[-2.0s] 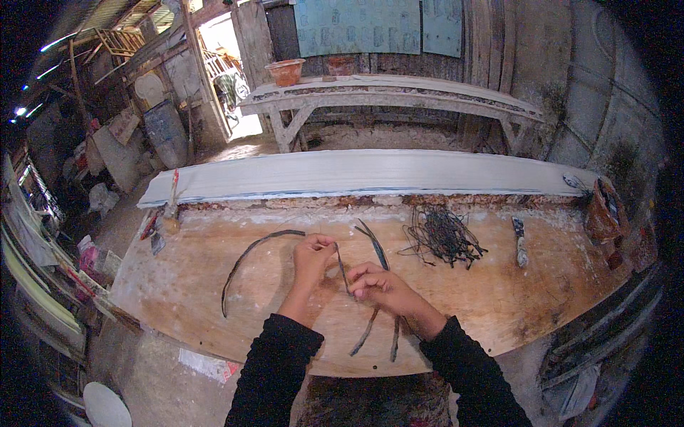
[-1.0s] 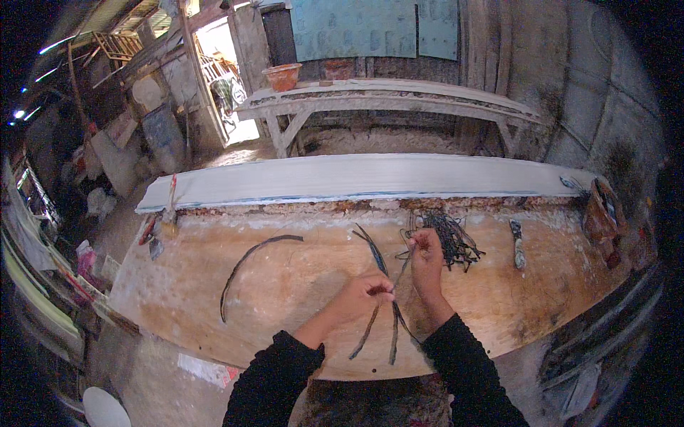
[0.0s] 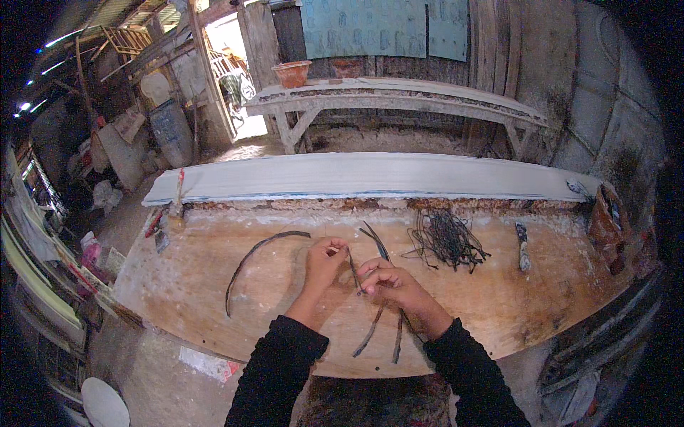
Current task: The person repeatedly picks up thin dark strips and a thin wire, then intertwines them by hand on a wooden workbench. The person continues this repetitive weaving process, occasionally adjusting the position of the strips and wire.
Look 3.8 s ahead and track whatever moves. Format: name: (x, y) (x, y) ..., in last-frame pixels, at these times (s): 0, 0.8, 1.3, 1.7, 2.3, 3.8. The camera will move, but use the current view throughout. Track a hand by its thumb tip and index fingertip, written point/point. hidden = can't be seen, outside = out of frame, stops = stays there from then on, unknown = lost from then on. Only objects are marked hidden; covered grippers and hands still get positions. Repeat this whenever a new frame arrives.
thin dark strip tied in a loop: (354, 270) (395, 269) (388, 255) (352, 270) (361, 274) (408, 271)
left hand: (345, 249)/(345, 246) (379, 280)/(378, 277) (371, 267)/(365, 268) (346, 248)/(345, 250) (358, 258)/(356, 259) (402, 300)/(396, 297)
right hand: (367, 295)/(364, 292) (401, 250)/(409, 249) (409, 244)/(412, 244) (361, 289)/(359, 289) (366, 292)/(363, 291) (412, 249)/(406, 243)

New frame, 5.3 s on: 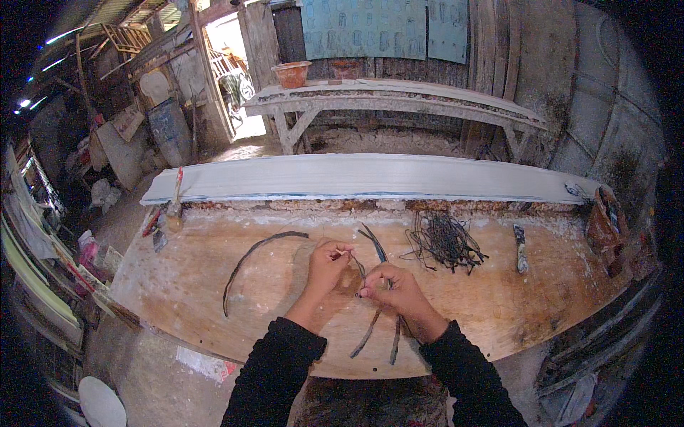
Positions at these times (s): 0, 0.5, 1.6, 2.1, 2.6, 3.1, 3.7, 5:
thin dark strip tied in a loop: (359, 271) (394, 272) (363, 252) (360, 254) (422, 229) (428, 228) hidden hidden
flat dark strip: (379, 306) (379, 306) (379, 306) (379, 306) (379, 306) (392, 295) (394, 286) (399, 237)
left hand: (351, 254)/(351, 251) (382, 287)/(382, 284) (344, 252)/(344, 249) (339, 247)/(338, 244) (385, 289)/(382, 293) (387, 285)/(382, 288) (380, 293)/(377, 287) (350, 255)/(348, 252)
right hand: (364, 292)/(368, 288) (400, 254)/(404, 254) (387, 261)/(392, 263) (380, 264)/(383, 268) (419, 236)/(419, 247) (429, 232)/(428, 244) (470, 228)/(478, 230) (449, 228)/(439, 218)

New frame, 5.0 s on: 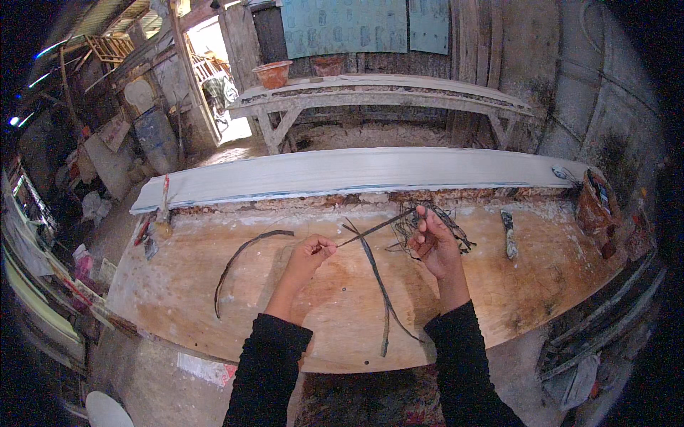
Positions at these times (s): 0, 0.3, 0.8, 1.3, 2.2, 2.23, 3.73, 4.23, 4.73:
flat dark strip: (374, 228) (380, 227) (361, 221) (357, 222) (360, 228) (360, 227) (330, 226) (333, 227) (363, 223)
left hand: (335, 251)/(333, 248) (334, 252)/(334, 250) (339, 254)/(339, 253) (353, 256)/(356, 258) (355, 262)/(357, 264) (355, 262)/(357, 264) (344, 250)/(346, 255) (350, 255)/(349, 256) (354, 257)/(350, 256)
right hand: (432, 217)/(421, 208) (441, 214)/(434, 199) (415, 224)/(411, 218) (363, 262)/(361, 261) (362, 265)/(366, 265) (362, 264)/(366, 264) (360, 263)/(359, 256) (357, 263)/(358, 266) (363, 258)/(364, 259)

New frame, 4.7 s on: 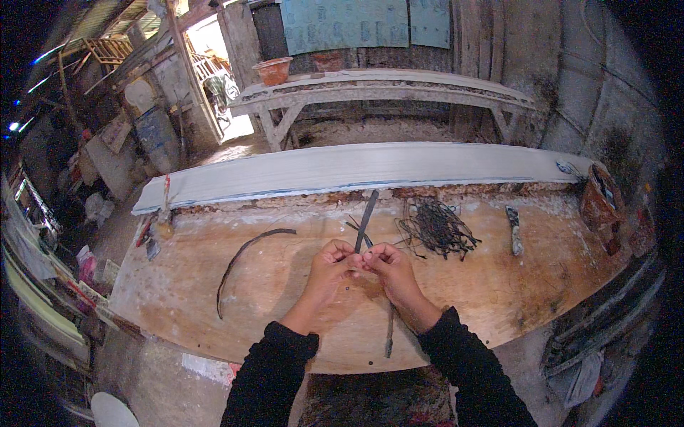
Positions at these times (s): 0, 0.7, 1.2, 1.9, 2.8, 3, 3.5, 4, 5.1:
flat dark strip: (366, 221) (389, 244) (389, 243) (384, 247) (360, 262) (361, 262) (363, 258) (359, 257) (357, 251)
left hand: (356, 256)/(353, 254) (356, 259)/(357, 254) (355, 259)/(356, 242) (358, 261)/(343, 235) (358, 259)/(354, 252) (357, 257)/(356, 255) (360, 260)/(361, 254) (355, 258)/(355, 258) (355, 255)/(355, 257)

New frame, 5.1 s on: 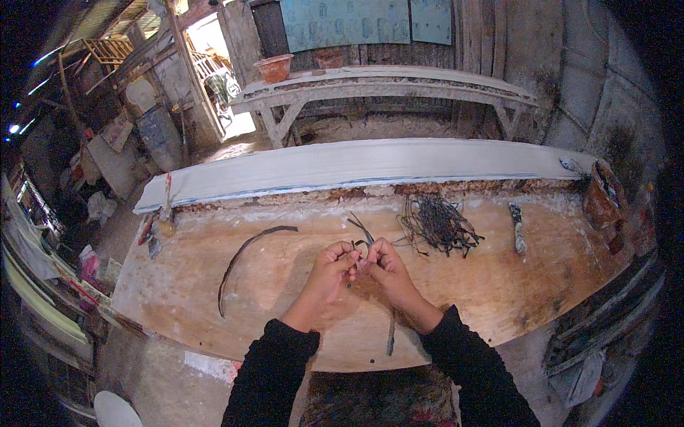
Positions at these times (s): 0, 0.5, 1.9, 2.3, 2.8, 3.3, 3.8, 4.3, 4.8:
flat dark strip: (359, 248) (371, 252) (369, 250) (364, 253) (389, 263) (346, 249) (355, 254) (379, 272) (361, 239)
left hand: (357, 252)/(357, 254) (369, 271)/(367, 251) (345, 250)/(345, 245) (350, 250)/(342, 234) (374, 288)/(367, 281) (329, 240)/(327, 237) (340, 243)/(340, 243) (370, 298)/(369, 291) (334, 244)/(332, 242)
right hand: (362, 263)/(372, 260) (389, 239)/(383, 234) (396, 237)/(389, 228) (378, 248)/(382, 234) (390, 236)/(390, 231) (369, 265)/(364, 263) (370, 268)/(366, 264) (383, 251)/(388, 248) (385, 242)/(387, 240)

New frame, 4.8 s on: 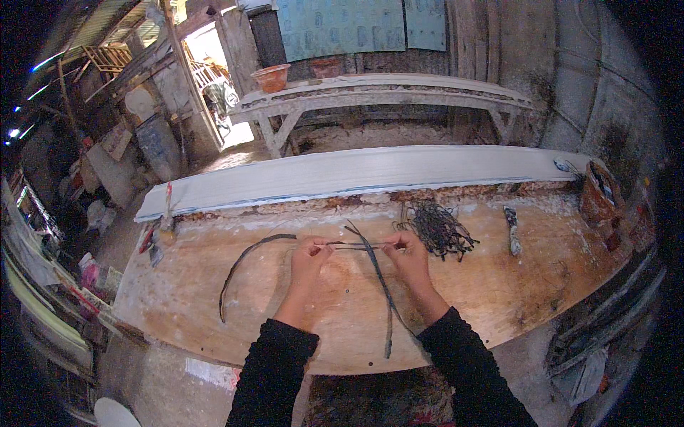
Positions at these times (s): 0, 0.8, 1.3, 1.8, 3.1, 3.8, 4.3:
flat dark strip: (357, 246) (352, 257) (383, 258) (331, 269) (358, 248) (347, 260) (379, 260)
left hand: (331, 251)/(329, 249) (345, 258)/(343, 254) (373, 282)/(368, 280) (323, 246)/(321, 243) (336, 251)/(335, 251) (339, 255)/(338, 253) (366, 282)/(362, 280)
right hand: (381, 249)/(383, 246) (363, 268)/(369, 267) (398, 239)/(396, 231) (349, 291)/(347, 291) (383, 248)/(384, 246) (357, 281)/(360, 278) (391, 238)/(389, 232)

